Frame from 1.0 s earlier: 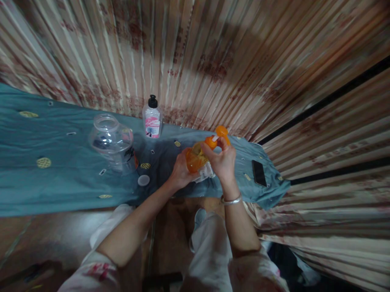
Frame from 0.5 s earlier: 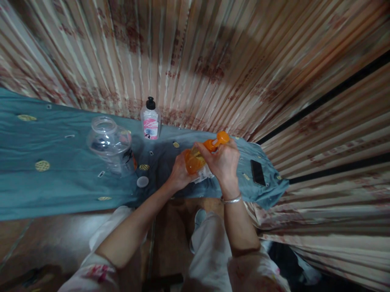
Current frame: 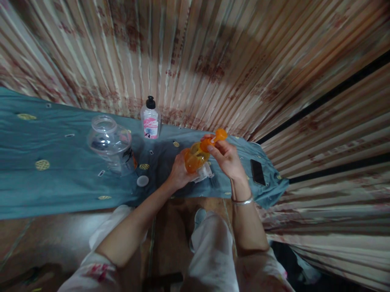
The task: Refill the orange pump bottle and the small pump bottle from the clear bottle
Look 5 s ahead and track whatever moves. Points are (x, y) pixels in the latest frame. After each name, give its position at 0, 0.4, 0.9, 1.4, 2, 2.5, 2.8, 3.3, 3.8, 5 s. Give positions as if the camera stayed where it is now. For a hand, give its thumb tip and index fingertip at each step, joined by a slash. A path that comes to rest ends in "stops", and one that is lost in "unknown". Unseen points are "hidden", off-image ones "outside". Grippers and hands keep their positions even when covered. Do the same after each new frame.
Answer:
right hand: (207, 146)/(201, 140) (201, 145)/(203, 144) (199, 144)/(208, 144) (205, 148)/(206, 143) (201, 149)/(206, 140) (200, 149)/(207, 138) (203, 147)/(210, 138) (203, 147)/(212, 139) (206, 145)/(210, 139) (201, 148)/(212, 142)

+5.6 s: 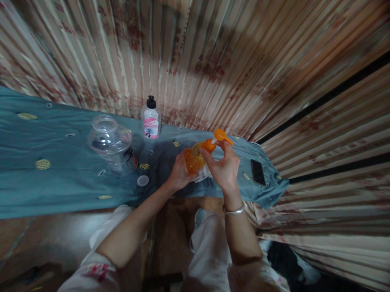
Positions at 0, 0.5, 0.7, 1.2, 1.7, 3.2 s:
right hand: (202, 149)/(211, 142) (203, 149)/(210, 142) (203, 148)/(212, 142) (203, 147)/(213, 134) (203, 146)/(217, 133) (204, 146)/(212, 134)

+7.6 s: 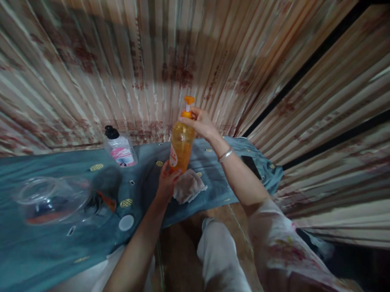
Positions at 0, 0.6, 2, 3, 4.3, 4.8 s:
orange pump bottle: (182, 144) (186, 139) (192, 140) stops
orange pump head: (189, 103) (195, 105) (202, 113) stops
large clear plastic bottle: (67, 202) (67, 202) (67, 202) (67, 202) (75, 203) (76, 202)
crumpled white cloth: (189, 187) (189, 187) (189, 187) (181, 197) (186, 206) (186, 206)
left hand: (182, 169)/(171, 160) (172, 160)/(168, 155) (169, 180)/(165, 173) (157, 217)/(149, 200) (104, 216)/(36, 206) (93, 220)/(16, 215)
right hand: (176, 119)/(181, 117) (184, 117)/(192, 116) (199, 132)/(204, 125) (181, 193)/(180, 183) (136, 174)/(144, 157) (112, 156)/(117, 134)

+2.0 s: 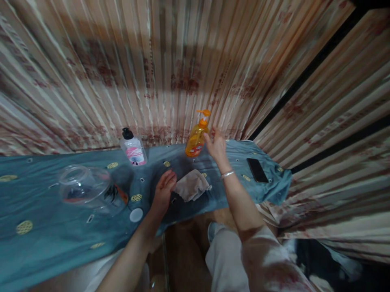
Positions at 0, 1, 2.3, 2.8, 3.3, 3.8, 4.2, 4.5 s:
small bottle with pink label: (133, 150) (133, 150) (133, 150) (135, 154) (150, 171) (169, 227) (180, 229) (185, 228)
black bottle cap: (127, 133) (127, 133) (127, 133) (129, 135) (161, 148) (174, 200) (189, 209) (194, 207)
crumpled white cloth: (192, 186) (185, 193) (190, 198) stops
left hand: (175, 178)/(171, 172) (163, 209)/(156, 194) (118, 205)/(66, 193) (109, 208)/(52, 198) (147, 230)/(102, 227) (175, 234)/(165, 201) (188, 239)/(181, 213) (192, 237)/(184, 212)
right hand: (203, 134)/(207, 128) (185, 190)/(185, 181) (146, 171)/(152, 157) (126, 155)/(131, 136) (142, 166)/(159, 153) (161, 230)/(169, 207) (181, 214)/(181, 200) (184, 208)/(182, 203)

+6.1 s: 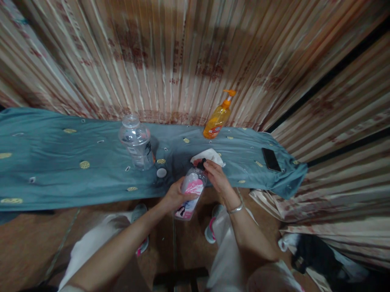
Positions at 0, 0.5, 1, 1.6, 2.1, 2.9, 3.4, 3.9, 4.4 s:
small bottle with pink label: (191, 194) (190, 194) (189, 194) (188, 191) (187, 191) (162, 175) (135, 167) (146, 177) (164, 180)
black bottle cap: (202, 164) (202, 163) (202, 164) (200, 160) (200, 160) (181, 162) (169, 164) (173, 164) hidden
left hand: (198, 196)/(193, 184) (197, 197)/(191, 185) (196, 197)/(190, 185) (197, 194)/(189, 183) (195, 194)/(187, 184) (170, 182)/(160, 171) (146, 177)/(134, 168) (154, 183)/(146, 171) (172, 184)/(166, 171)
right hand: (201, 163)/(198, 165) (200, 165)/(199, 165) (197, 166)/(199, 167) (198, 163)/(198, 166) (198, 163)/(196, 163) (175, 167)/(175, 162) (166, 168)/(163, 162) (168, 167)/(167, 159) (176, 165)/(175, 161)

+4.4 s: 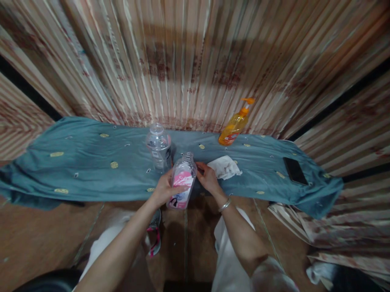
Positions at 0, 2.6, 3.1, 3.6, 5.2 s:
small bottle with pink label: (182, 182) (239, 150) (225, 155) (224, 156) hidden
large clear plastic bottle: (160, 148) (160, 148) (160, 148) (160, 147) (203, 143)
left hand: (190, 188)/(184, 175) (204, 171)/(202, 159) (164, 173)/(139, 158) (171, 166)/(155, 156) (188, 159)/(183, 151)
right hand: (192, 169)/(192, 165) (230, 154)/(232, 152) (215, 164)/(222, 162) (214, 167)/(221, 163) unknown

